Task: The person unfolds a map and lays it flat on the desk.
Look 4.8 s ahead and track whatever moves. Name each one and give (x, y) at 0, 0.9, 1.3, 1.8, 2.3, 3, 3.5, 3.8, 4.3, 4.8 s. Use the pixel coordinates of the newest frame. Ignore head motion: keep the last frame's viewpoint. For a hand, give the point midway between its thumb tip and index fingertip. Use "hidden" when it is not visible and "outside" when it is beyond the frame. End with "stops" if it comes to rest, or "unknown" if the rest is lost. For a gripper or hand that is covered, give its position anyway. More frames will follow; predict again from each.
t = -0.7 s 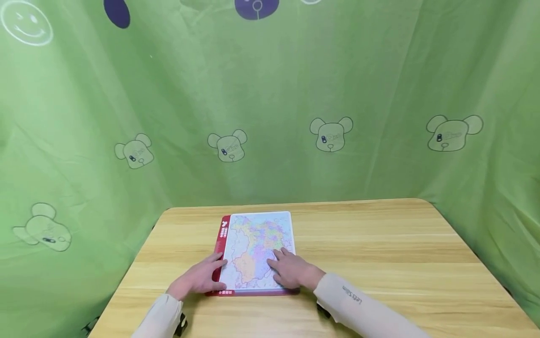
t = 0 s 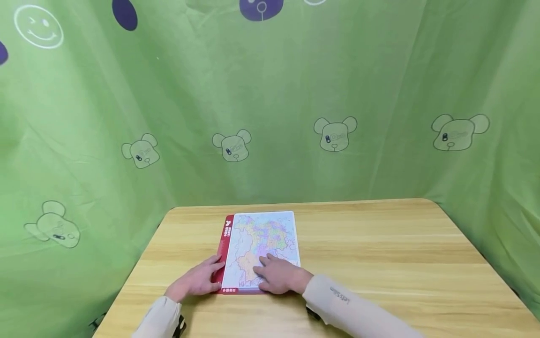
folding map with red border: (259, 252) (260, 252) (260, 252) (259, 251) (260, 251) (265, 247) (272, 243) (276, 241) (286, 238) (296, 237)
right hand: (269, 276) (260, 283) (260, 283) (259, 283) (260, 278) (273, 261) (296, 246) (308, 240) (331, 235) (354, 232)

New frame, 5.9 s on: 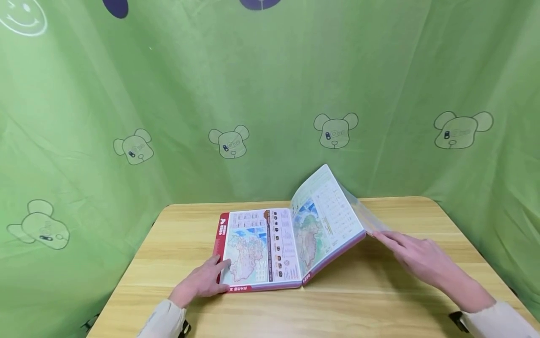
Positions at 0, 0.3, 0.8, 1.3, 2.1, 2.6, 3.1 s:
folding map with red border: (310, 236) (318, 237) (325, 235) (332, 236) (341, 239) stops
right hand: (394, 241) (401, 244) (409, 248) (412, 254) (419, 265) (418, 269) (417, 269)

